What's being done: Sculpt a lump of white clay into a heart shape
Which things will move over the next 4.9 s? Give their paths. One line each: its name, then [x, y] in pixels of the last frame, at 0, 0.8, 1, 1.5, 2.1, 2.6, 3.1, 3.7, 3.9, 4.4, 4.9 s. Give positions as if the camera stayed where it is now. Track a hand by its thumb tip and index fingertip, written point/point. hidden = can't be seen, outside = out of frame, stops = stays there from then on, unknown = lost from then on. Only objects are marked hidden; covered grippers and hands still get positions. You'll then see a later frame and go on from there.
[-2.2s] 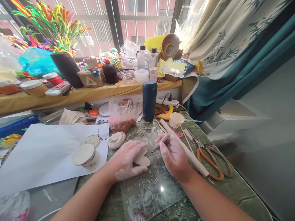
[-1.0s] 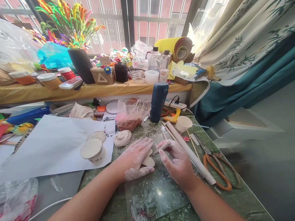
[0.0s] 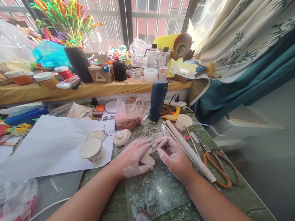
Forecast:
metal-tipped sculpting knife: [160, 145] [156, 145] [158, 143] [159, 139] [160, 139] [166, 137] [164, 137] [165, 150] [165, 150] [161, 155] [163, 159]
left hand: [153, 172]/[154, 146] [152, 171]/[156, 141] [152, 170]/[157, 141] [151, 167]/[156, 141] [151, 169]/[155, 143] [148, 165]/[153, 141] [153, 174]/[157, 150] [147, 152]/[153, 150] [148, 154]/[154, 152] [148, 154]/[152, 153] [142, 171]/[150, 150]
right hand: [159, 149]/[157, 145] [155, 152]/[148, 145] [156, 149]/[149, 141] [159, 146]/[154, 139] [157, 145]/[155, 134] [162, 141]/[161, 134] [161, 145]/[159, 143] [157, 156]/[162, 160] [157, 155]/[161, 159] [154, 157]/[158, 165] [157, 157]/[156, 165]

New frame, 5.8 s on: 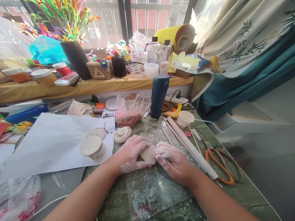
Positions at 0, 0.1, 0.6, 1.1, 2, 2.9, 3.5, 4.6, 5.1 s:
metal-tipped sculpting knife: [164, 156] [165, 154] [166, 152] [165, 158] [165, 152] [165, 155] [164, 155] [172, 149] [166, 145]
left hand: [153, 169]/[152, 147] [153, 169]/[152, 147] [151, 170]/[151, 147] [152, 169]/[151, 147] [152, 170]/[151, 147] [152, 169]/[152, 147] [152, 168]/[152, 147] [152, 168]/[152, 146] [151, 154]/[153, 150]
right hand: [157, 156]/[156, 164] [158, 154]/[158, 162] [162, 152]/[158, 158] [159, 156]/[159, 164] [162, 151]/[159, 158] [161, 153]/[158, 159] [159, 155]/[158, 161] [169, 146]/[168, 154] [170, 140]/[164, 144]

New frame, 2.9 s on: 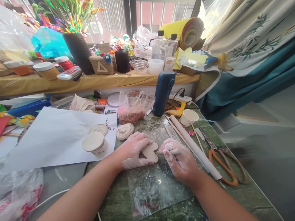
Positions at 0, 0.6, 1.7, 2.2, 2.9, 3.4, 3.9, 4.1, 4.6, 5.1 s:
metal-tipped sculpting knife: [168, 153] [168, 153] [176, 147] [170, 144] [177, 139] [177, 140] [177, 140] [176, 140] [172, 146] [174, 144]
left hand: [154, 166]/[154, 144] [154, 166]/[154, 144] [154, 166]/[154, 144] [154, 152]/[155, 148] [125, 130]/[126, 130] [120, 134]/[124, 128] unknown
right hand: [165, 152]/[162, 157] [163, 153]/[161, 159] [173, 144]/[172, 153] [175, 138]/[168, 142] [179, 133]/[173, 138] [179, 134]/[173, 139] [177, 134]/[171, 139] [176, 135]/[171, 140] [171, 140]/[166, 146] [171, 139]/[167, 144]

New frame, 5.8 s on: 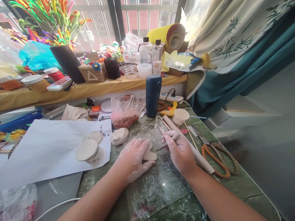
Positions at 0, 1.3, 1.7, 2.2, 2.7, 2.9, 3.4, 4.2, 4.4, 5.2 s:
metal-tipped sculpting knife: [167, 142] [170, 136] [168, 137] [162, 142] [166, 142] [166, 142] [166, 141] [167, 137] stops
left hand: [153, 162]/[151, 144] [153, 166]/[153, 142] [152, 168]/[153, 146] [153, 166]/[151, 147] [147, 153]/[146, 145] [127, 140]/[125, 143] [118, 134]/[117, 139] [145, 144]/[148, 144] [152, 150]/[154, 151] [146, 165]/[157, 152]
right hand: [167, 136]/[164, 141] [165, 134]/[166, 143] [164, 135]/[163, 144] [160, 141]/[157, 143] [163, 141]/[158, 143] [163, 141]/[159, 142] [165, 139]/[160, 141] [166, 135]/[161, 136] [164, 135]/[158, 135] [167, 133]/[162, 134]

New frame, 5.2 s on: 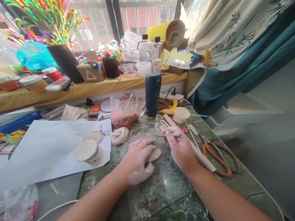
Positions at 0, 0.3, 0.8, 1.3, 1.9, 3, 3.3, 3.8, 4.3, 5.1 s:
white clay heart: [153, 154] [151, 155] [151, 154] [150, 155] [149, 155] [147, 155] [148, 157] [150, 157] [149, 159] [149, 160]
metal-tipped sculpting knife: [168, 135] [169, 141] [166, 149] [167, 143] [165, 151] [157, 170] [181, 172] [172, 174] [160, 173] [160, 175]
left hand: [147, 165]/[157, 151] [146, 166]/[157, 147] [154, 163]/[156, 145] [155, 164]/[156, 146] [155, 165]/[157, 147] [153, 164]/[156, 147] [154, 166]/[156, 147] [156, 164]/[153, 141] stops
right hand: [167, 132]/[163, 133] [168, 137]/[162, 137] [161, 146]/[159, 153] [166, 138]/[162, 146] [160, 149]/[158, 156] [156, 176]/[152, 180] [177, 171]/[169, 166] [168, 174]/[161, 164] [165, 184]/[153, 172] [166, 187]/[154, 175]

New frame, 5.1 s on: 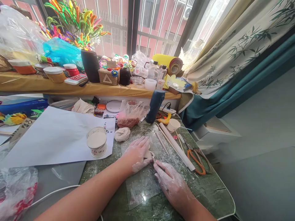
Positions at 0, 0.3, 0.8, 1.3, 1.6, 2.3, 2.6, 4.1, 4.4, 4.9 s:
metal-tipped sculpting knife: [157, 166] [157, 165] [158, 167] [161, 169] [158, 168] [162, 172] [160, 169] [160, 170] [160, 170] [161, 172]

